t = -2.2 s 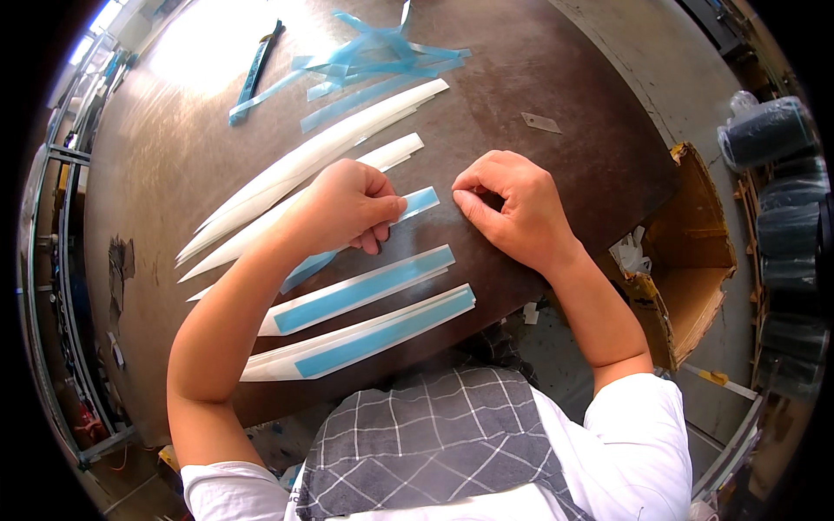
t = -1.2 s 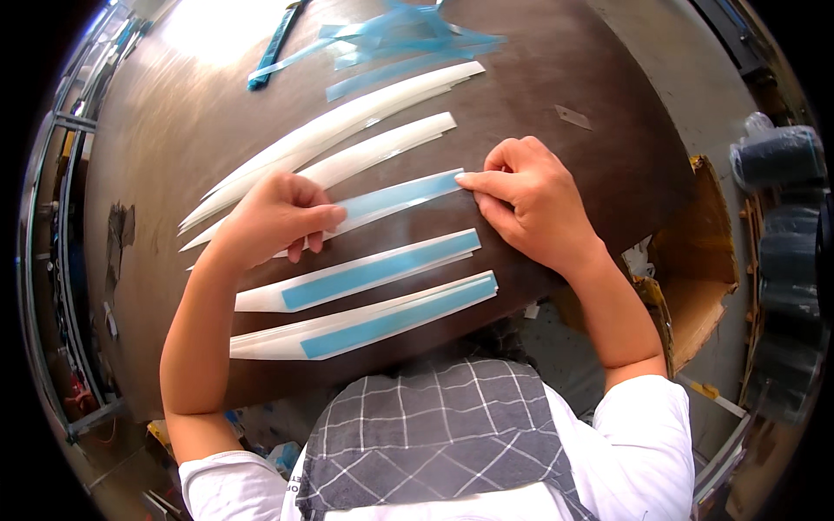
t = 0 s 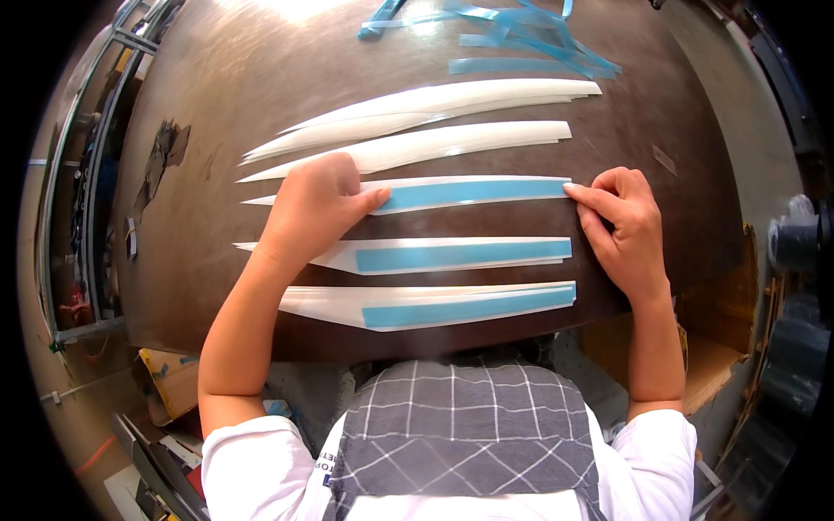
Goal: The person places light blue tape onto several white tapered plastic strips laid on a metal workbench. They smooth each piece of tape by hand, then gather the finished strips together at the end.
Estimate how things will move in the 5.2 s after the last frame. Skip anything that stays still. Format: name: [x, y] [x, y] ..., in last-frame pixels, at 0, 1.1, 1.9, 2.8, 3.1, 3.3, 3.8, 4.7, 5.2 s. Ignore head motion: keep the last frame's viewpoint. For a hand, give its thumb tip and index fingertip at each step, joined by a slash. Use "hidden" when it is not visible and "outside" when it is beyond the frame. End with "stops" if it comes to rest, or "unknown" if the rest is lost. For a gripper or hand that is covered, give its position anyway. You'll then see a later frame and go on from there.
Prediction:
light blue tape strip: [465, 193] [468, 191] [418, 193] [414, 191] [410, 192] [411, 194] [412, 195] [471, 189] [466, 195]
left hand: [374, 192]/[343, 200] [387, 287]/[376, 214] [372, 279]/[363, 226] [377, 273]/[369, 224] [375, 274]/[367, 226] [376, 274]/[367, 228] [376, 274]/[370, 222] [372, 246]/[369, 191] [340, 204]/[346, 184]
right hand: [586, 205]/[574, 191] [536, 258]/[547, 188] [418, 209]/[394, 196] [425, 205]/[398, 196] [424, 203]/[394, 196] [426, 202]/[391, 195] [431, 198]/[383, 185] [543, 240]/[569, 173] [554, 185]/[559, 176]

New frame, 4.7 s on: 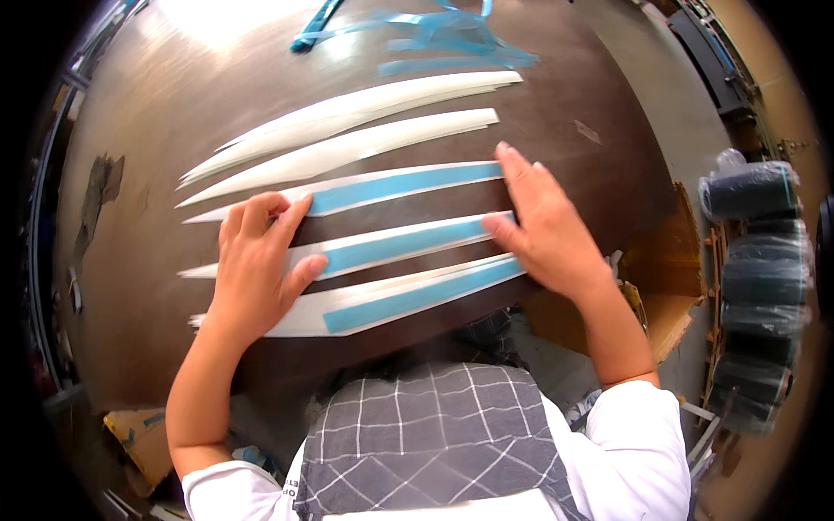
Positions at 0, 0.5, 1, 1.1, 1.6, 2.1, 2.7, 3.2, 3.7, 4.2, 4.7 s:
white tapered plastic strip: [345, 193] [347, 194] [351, 250] [351, 248] [351, 266] [357, 300] stops
light blue tape strip: [405, 184] [401, 188] [403, 245] [403, 242] [414, 256] [419, 295] [431, 291] stops
white tapered strip with blue tape: [349, 253] [349, 253] [351, 261] [351, 263] [352, 272] hidden hidden hidden hidden hidden hidden
white tapered plastic strip: hidden hidden hidden hidden hidden [339, 150] [340, 148] [329, 152] [354, 224] stops
light blue tape strip: hidden hidden hidden hidden hidden hidden hidden hidden hidden [427, 23] [396, 66]
left hand: [313, 256]/[304, 199] [275, 217]/[280, 195] [278, 279]/[278, 252] [279, 277]/[280, 242] [282, 302]/[277, 287] [291, 335]/[295, 291] [291, 170]/[289, 151] [283, 171]/[283, 156] [287, 146]/[286, 133] [320, 66]/[318, 61] [399, 91]/[415, 49]
right hand: [483, 222]/[499, 154] [486, 168]/[489, 159] [491, 225]/[491, 211] [492, 223]/[489, 204] [501, 244]/[502, 224] [498, 276]/[488, 252] [484, 116]/[483, 105] [489, 115]/[487, 112] [476, 102]/[483, 97] [439, 37]/[443, 34] [419, 87]/[409, 82]

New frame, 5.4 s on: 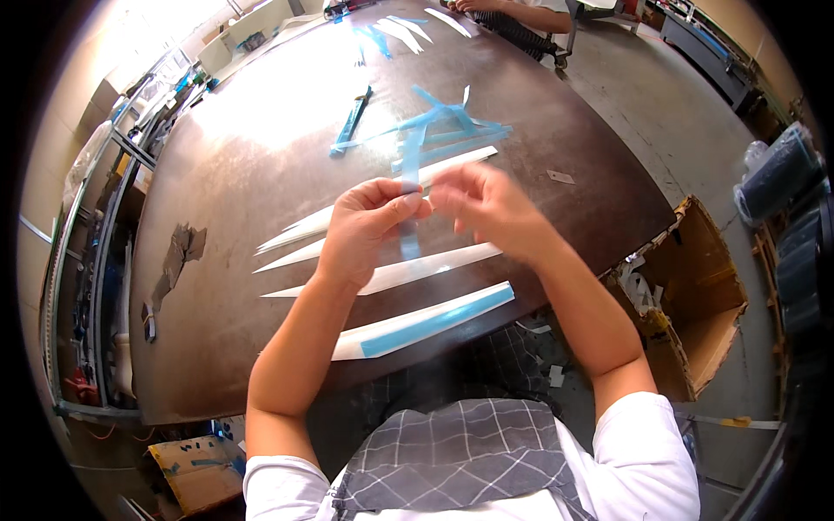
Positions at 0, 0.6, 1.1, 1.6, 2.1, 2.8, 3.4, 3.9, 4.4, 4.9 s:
light blue tape strip: [410, 189] [396, 244] [424, 279] [414, 281] [414, 280] [414, 281] [432, 265] stops
left hand: [412, 195]/[419, 190] [416, 209]/[425, 225] [469, 252]/[459, 269] [468, 252]/[457, 270] [470, 250]/[459, 266] [470, 251]/[457, 268] [372, 277]/[360, 293] [375, 279]/[361, 295] [395, 321]/[395, 271] [421, 341]/[398, 280]
right hand: [431, 197]/[434, 176] [474, 251]/[476, 252] [516, 236]/[516, 240] [516, 238]/[518, 241] [515, 240]/[516, 242] [512, 258]/[498, 249] [513, 257]/[501, 250] [517, 255]/[502, 248] [515, 257]/[503, 248] [476, 309]/[481, 255]

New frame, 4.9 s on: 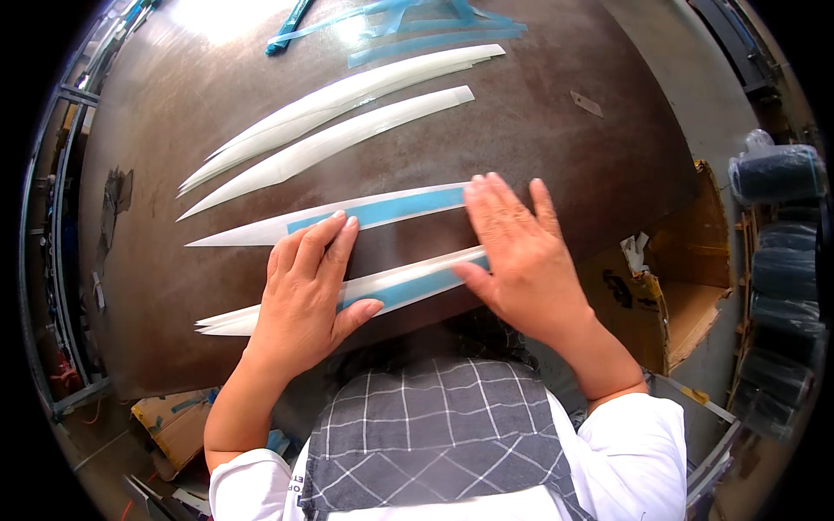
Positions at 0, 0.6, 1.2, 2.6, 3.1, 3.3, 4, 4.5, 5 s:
white tapered plastic strip: [321, 145] [321, 145] [325, 147] [309, 95] [322, 185] stops
white tapered plastic strip: hidden hidden [330, 148] [342, 122] [332, 95] stops
light blue tape strip: hidden hidden hidden hidden outside outside outside [382, 121] [355, 213]
left hand: [379, 306]/[349, 223] [318, 233]/[307, 180] [291, 164]/[294, 142] [262, 125]/[266, 117] [303, 179]/[304, 160] [319, 163]/[321, 144] [388, 37]/[425, 58] [379, 65]/[421, 66] [415, 145]/[429, 173]
right hand: [454, 266]/[468, 194] [431, 190]/[439, 124] [471, 107]/[471, 102] [454, 79]/[461, 90] [459, 6]/[477, 12] [451, 2]/[469, 4] outside [416, 211]/[428, 191] [451, 122]/[445, 153]

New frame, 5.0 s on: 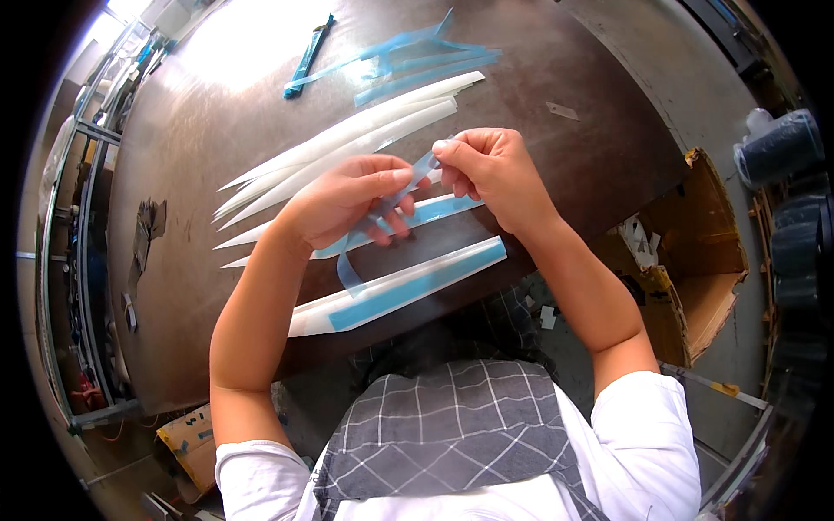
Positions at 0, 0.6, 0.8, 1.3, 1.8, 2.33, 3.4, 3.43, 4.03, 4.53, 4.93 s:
white tapered plastic strip: [332, 212] [332, 212] [332, 212] [332, 212] [332, 212] [332, 212] [332, 212] [332, 212] [332, 212] [337, 208] [351, 215]
light blue tape strip: [365, 224] [365, 210] [364, 210] [362, 211] [361, 213] [369, 208] [381, 194] [380, 194] [386, 185] [381, 192] [397, 205]
left hand: [408, 165]/[424, 188] [430, 164]/[423, 184] [432, 164]/[424, 183] [425, 163]/[419, 183] [425, 164]/[420, 184] [415, 171]/[398, 195] [310, 216]/[297, 227] [307, 217]/[293, 223] [369, 257]/[346, 204] [344, 261]/[317, 219] [308, 213]/[301, 186]
right hand: [434, 143]/[433, 169] [488, 141]/[491, 159] [486, 142]/[491, 156] [484, 145]/[489, 159] [483, 168]/[474, 163] [479, 175]/[459, 170] [486, 175]/[466, 168] [486, 174]/[465, 168] [390, 250]/[380, 193] [440, 229]/[454, 161] [428, 170]/[436, 130]

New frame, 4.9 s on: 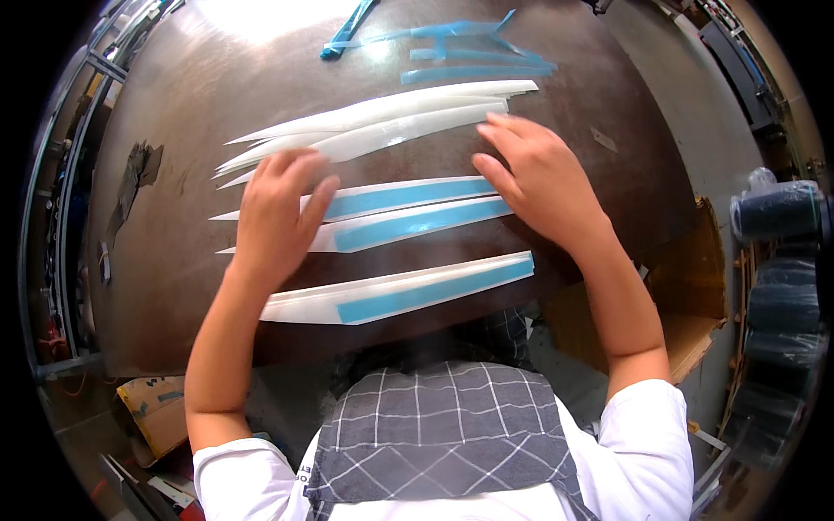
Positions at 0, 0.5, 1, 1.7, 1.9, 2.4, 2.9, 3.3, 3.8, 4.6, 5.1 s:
white tapered plastic strip: [360, 141] [361, 167] [327, 169] stops
light blue tape strip: [477, 70] [477, 70] [481, 72] [519, 157] [508, 150] [430, 167] [451, 160] [425, 166] [421, 170] stops
left hand: [329, 188]/[327, 156] [347, 215]/[345, 179] [366, 182]/[366, 154] [526, 107]/[540, 118] [508, 106]/[518, 119] [480, 118]/[474, 139] [496, 129]/[491, 147] [489, 134]/[475, 147] [482, 135]/[472, 146] stops
right hand: [471, 169]/[483, 130] [477, 174]/[481, 138] [534, 77]/[528, 72] [531, 132]/[532, 134] [551, 139]/[543, 138] [554, 131]/[542, 124] [538, 135]/[527, 116] [540, 133]/[529, 125] [535, 137]/[524, 131] [529, 142]/[516, 141] [517, 148]/[501, 144]

